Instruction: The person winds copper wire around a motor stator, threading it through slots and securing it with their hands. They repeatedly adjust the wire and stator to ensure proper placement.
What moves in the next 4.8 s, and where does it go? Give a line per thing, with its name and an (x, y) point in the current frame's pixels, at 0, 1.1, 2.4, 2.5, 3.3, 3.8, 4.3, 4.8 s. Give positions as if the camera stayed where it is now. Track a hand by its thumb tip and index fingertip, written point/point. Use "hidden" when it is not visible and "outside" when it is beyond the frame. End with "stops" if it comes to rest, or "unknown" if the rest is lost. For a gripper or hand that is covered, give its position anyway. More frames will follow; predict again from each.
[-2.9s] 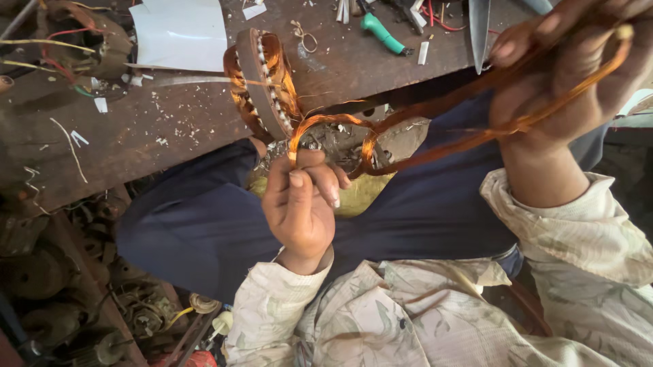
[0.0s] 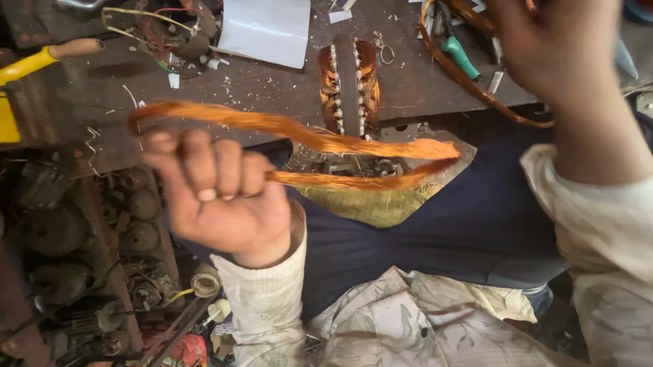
copper wire coil: (296, 146) (410, 150) (438, 183) (435, 181) (416, 180) (409, 183) (415, 184) (410, 185)
copper wire coil: (485, 61) (496, 70) stops
left hand: (160, 159)/(171, 147) (393, 204)/(391, 178) (414, 201)/(422, 177) (410, 201)/(421, 176) (372, 170)/(396, 165) (364, 162)/(387, 158) (366, 160)/(390, 157) (370, 156)/(393, 152)
right hand: (485, 20)/(493, 4) (442, 120)/(428, 112) (646, 100)/(551, 108) (652, 86)/(547, 110) (419, 154)/(437, 145) (438, 186)/(455, 160) (501, 161)/(503, 110) outside

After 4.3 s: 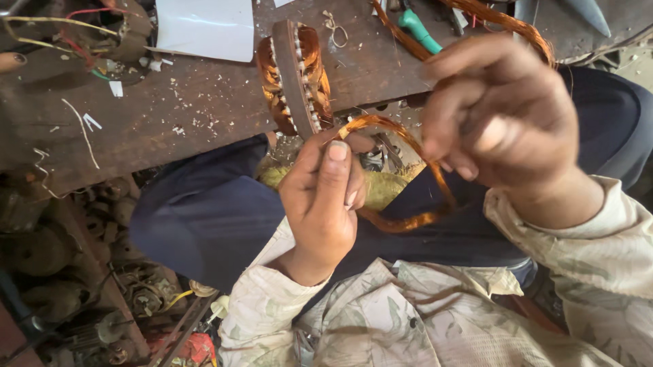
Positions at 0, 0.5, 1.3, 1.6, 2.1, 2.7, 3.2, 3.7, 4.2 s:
copper wire coil: (393, 171) (388, 173) (333, 155) (344, 134) (372, 164) (376, 144) (342, 100) (400, 56) (542, 33)
left hand: (337, 150)/(364, 144) (341, 145)/(367, 138) (242, 150)/(277, 150) (254, 145)/(215, 95) (339, 205)/(316, 119) (263, 128)/(284, 120) (140, 120)/(167, 114) (88, 129)/(124, 113) (285, 154)/(300, 132)
right hand: (478, 142)/(474, 84) outside (412, 206)/(369, 154) (464, 152)/(433, 140) (458, 144)/(439, 146) (458, 121)/(434, 132) (529, 30)/(488, 57) outside/(582, 46) (532, 97)/(526, 93)

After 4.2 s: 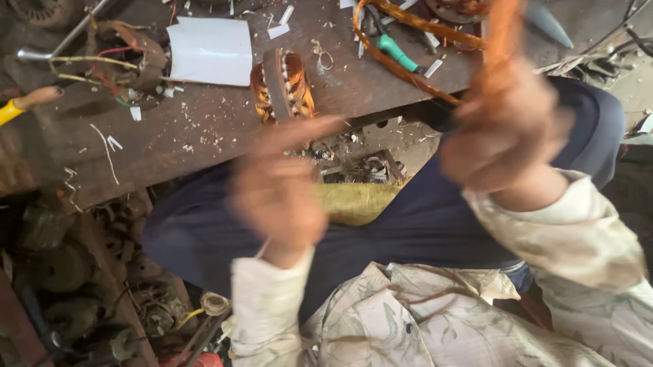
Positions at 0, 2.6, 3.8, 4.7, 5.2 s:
copper wire coil: (500, 46) (407, 121) (352, 75) (274, 110) (281, 106)
left hand: (267, 166)/(284, 147) (330, 174)/(359, 190) (183, 106)/(183, 101) (220, 109)/(210, 99) (247, 110)/(240, 92)

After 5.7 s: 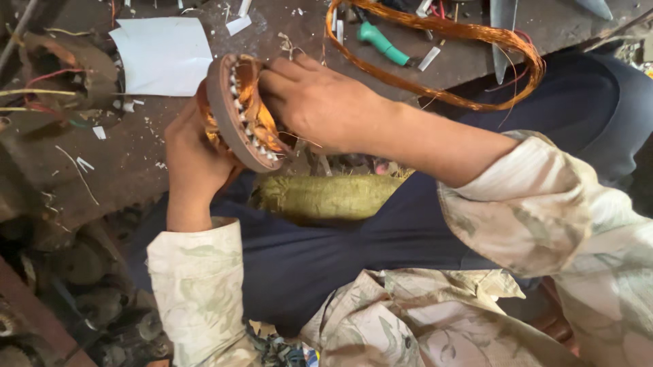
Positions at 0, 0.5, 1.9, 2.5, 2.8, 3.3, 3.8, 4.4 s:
round motor stator with copper windings: (243, 112) (230, 100) (224, 106) (227, 101) (234, 94) (232, 95) (217, 101) (231, 110)
copper wire coil: (264, 113) (271, 116) (266, 122) (268, 121) (268, 117) (220, 135) (263, 122) (277, 126)
left hand: (250, 124)/(228, 86) (227, 110)/(210, 97) (236, 111)/(207, 74) (224, 110)/(209, 86) (230, 106)/(210, 86) (224, 106)/(218, 93) (212, 103)/(191, 81) (227, 78)/(228, 57)
right hand: (308, 133)/(283, 100) (278, 86)/(273, 63) (284, 103)/(277, 83) (291, 100)/(280, 81) (294, 97)/(277, 77) (286, 89)/(270, 62) (276, 100)/(275, 87) (289, 104)/(282, 86)

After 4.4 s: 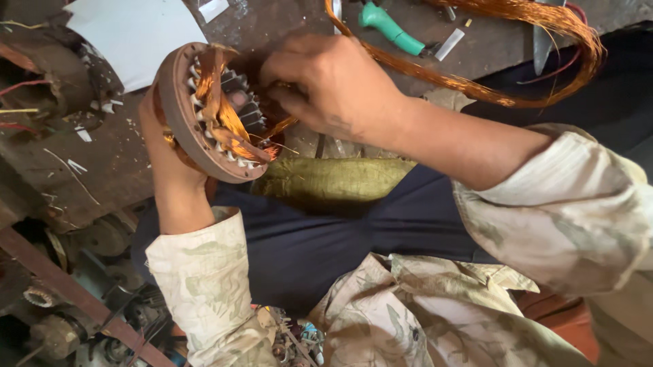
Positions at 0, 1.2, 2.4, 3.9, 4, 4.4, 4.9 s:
round motor stator with copper windings: (214, 112) (223, 122) stops
copper wire coil: (267, 124) (275, 126) (272, 124) (237, 141) stops
left hand: (208, 75)/(208, 48) (184, 76)/(209, 62) (182, 77)/(206, 60) (122, 110)/(97, 91) (105, 181)/(69, 170) (330, 227)/(314, 221) (319, 202)/(267, 176)
right hand: (279, 99)/(268, 80) (280, 94)/(287, 80) (277, 91)/(287, 76) unknown

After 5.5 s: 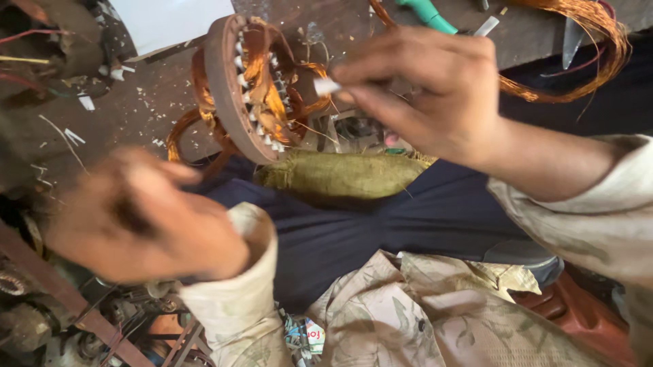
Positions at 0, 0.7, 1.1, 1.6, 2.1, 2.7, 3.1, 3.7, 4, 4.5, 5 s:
round motor stator with copper windings: (246, 89) (243, 91) (241, 93) (240, 92) (239, 96) (231, 88) (231, 91) (235, 87) (233, 88) (243, 90) (243, 90)
copper wire coil: (250, 118) (279, 115) (281, 112) (283, 109) (286, 112) (283, 105) (280, 105) (251, 112) (247, 110) (239, 114) (225, 115)
left hand: (145, 170)/(112, 171) (250, 75)/(223, 21) (239, 57)/(219, 12) (236, 58)/(220, 22) (241, 61)/(228, 23) (228, 61)/(217, 22) (234, 59)/(213, 17) (190, 123)/(185, 114) (232, 137)/(228, 114) (236, 193)/(212, 169) (210, 164)/(175, 168)
right hand: (347, 91)/(347, 73) (306, 82)/(299, 67) (298, 87)/(293, 76) (301, 61)/(296, 48) (288, 75)/(299, 58) (306, 63)/(312, 52) (327, 75)/(322, 66) (312, 128)/(313, 85) (296, 111)/(309, 86) (317, 109)/(312, 84) (323, 106)/(315, 78)

